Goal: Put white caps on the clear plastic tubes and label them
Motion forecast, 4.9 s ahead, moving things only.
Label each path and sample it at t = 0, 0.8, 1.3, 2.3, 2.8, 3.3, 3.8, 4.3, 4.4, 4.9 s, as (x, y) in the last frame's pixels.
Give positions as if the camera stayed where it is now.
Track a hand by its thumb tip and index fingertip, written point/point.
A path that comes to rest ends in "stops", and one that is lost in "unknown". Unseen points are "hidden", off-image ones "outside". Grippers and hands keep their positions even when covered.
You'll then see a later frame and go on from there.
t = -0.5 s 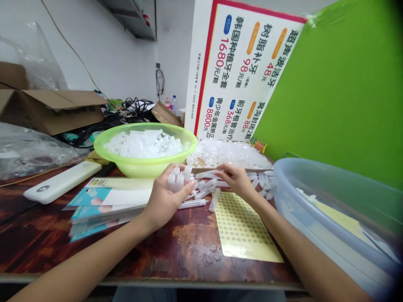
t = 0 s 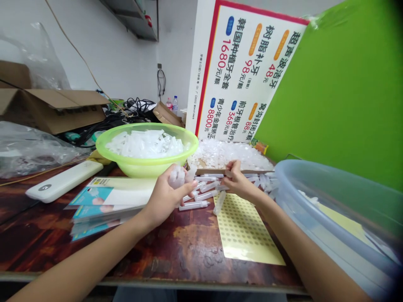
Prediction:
bunch of clear plastic tubes: (180, 176) (184, 185) (189, 190) (196, 190) (193, 189) (193, 191) (190, 189) (187, 186) (186, 188) (190, 192)
left hand: (200, 181)/(187, 178) (195, 185)/(193, 181) (180, 190)/(194, 184) (186, 190)/(197, 185) (185, 192)/(195, 185) (186, 191)/(195, 184) (193, 190)/(195, 187) (200, 192)/(195, 189) (199, 192)/(194, 190) (190, 187)/(197, 185)
right hand: (221, 176)/(225, 169) (215, 180)/(213, 176) (204, 190)/(209, 184) (210, 176)/(210, 186) (207, 178)/(211, 189) (205, 183)/(208, 188) (202, 188)/(208, 191) (208, 187)/(209, 191) (204, 191)/(210, 195) (208, 184)/(209, 193)

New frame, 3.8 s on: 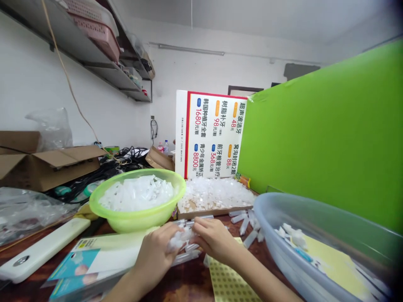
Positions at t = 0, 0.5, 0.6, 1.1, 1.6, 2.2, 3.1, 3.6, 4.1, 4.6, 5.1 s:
bunch of clear plastic tubes: (179, 240) (176, 237) (175, 240) (178, 244) (176, 241) (184, 243) (210, 285) (212, 290) (211, 291) (210, 290) (208, 296)
left hand: (183, 240)/(185, 236) (188, 242)/(184, 239) (187, 243)/(183, 241) (178, 237)/(185, 234) (189, 244)/(187, 242) (188, 241)/(192, 233) outside/(217, 279) outside outside outside outside
right hand: (191, 237)/(198, 239) (195, 235)/(198, 239) (192, 240)/(200, 244) (194, 233)/(197, 242) (191, 232)/(200, 243) (203, 212)/(214, 223) (202, 200)/(203, 196) (203, 201)/(204, 198) (202, 194)/(203, 193) (227, 183)/(225, 183) unknown

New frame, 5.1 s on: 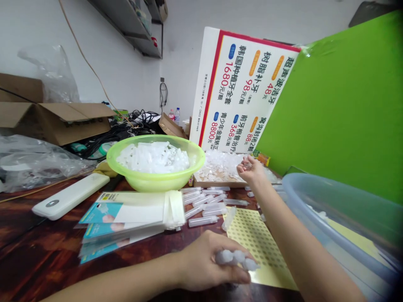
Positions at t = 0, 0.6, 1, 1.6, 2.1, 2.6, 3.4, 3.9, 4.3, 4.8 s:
bunch of clear plastic tubes: (236, 258) (190, 191) (193, 195) (193, 194) (194, 200) (190, 192) (195, 202) (209, 208) (196, 195) (194, 192)
left hand: (252, 284)/(256, 271) (208, 197)/(206, 187) (196, 192)/(202, 184) (200, 193)/(204, 184) (208, 198)/(208, 191) (206, 196)/(206, 191) (207, 203)/(204, 206) (203, 200)/(216, 187) (203, 194)/(206, 180) (206, 192)/(193, 193)

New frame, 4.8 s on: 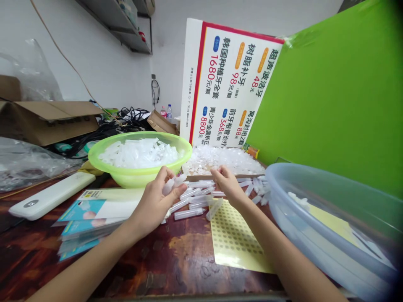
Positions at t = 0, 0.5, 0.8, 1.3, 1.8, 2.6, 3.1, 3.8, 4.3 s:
bunch of clear plastic tubes: (174, 184) (179, 196) (181, 196) (175, 189) (176, 189) (173, 190) (176, 191) (189, 192) (188, 195)
left hand: (185, 184)/(173, 186) (194, 199)/(188, 198) (198, 201)/(192, 199) (187, 191)/(183, 188) (185, 191)/(185, 188) (186, 189)/(189, 193) (187, 191)/(192, 189) (187, 197)/(194, 189) (181, 200)/(187, 198)
right hand: (210, 169)/(215, 177) (211, 164)/(211, 183) (197, 179)/(204, 188) (193, 190)/(192, 185) (192, 188)/(191, 182) (195, 188)/(194, 184) (193, 188)/(195, 192) (196, 181)/(203, 200) (208, 182)/(216, 174)

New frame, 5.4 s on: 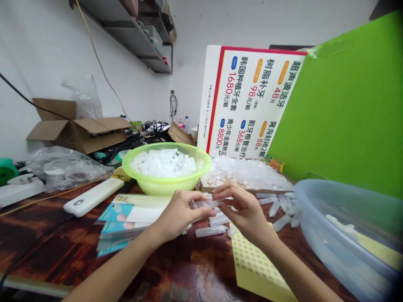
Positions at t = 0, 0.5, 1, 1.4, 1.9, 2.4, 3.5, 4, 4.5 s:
bunch of clear plastic tubes: (200, 204) (201, 200) (207, 202) (210, 208) (208, 203) (206, 202) (213, 207) hidden hidden
left hand: (215, 210)/(212, 208) (213, 206)/(212, 203) (205, 195)/(201, 212) (208, 200)/(210, 197) (202, 194)/(201, 204) (203, 190)/(200, 206) (218, 210)/(212, 207) (198, 188)/(195, 193) (202, 199)/(200, 204)
right hand: (220, 201)/(217, 202) (219, 203)/(216, 201) (216, 206)/(220, 206) (213, 198)/(219, 222) (215, 199)/(222, 210) (214, 206)/(211, 196) (215, 191)/(224, 216) (224, 187)/(229, 200) (205, 184)/(199, 185)

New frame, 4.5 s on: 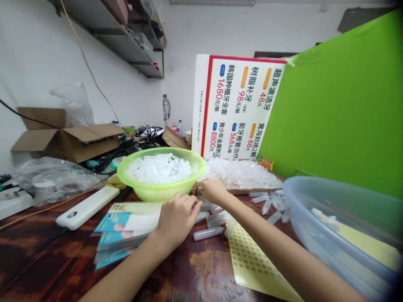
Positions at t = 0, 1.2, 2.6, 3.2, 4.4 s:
small purple and yellow packet: (198, 191) (204, 198) (212, 203) (210, 207) (211, 211)
left hand: (197, 202)/(196, 207) (206, 202)/(205, 203) (209, 199)/(212, 216) (207, 198)/(208, 220) (210, 200)/(210, 212)
right hand: (200, 187)/(194, 188) (214, 200)/(213, 201) (216, 206)/(218, 210) (219, 215)/(209, 220) (215, 207)/(210, 211)

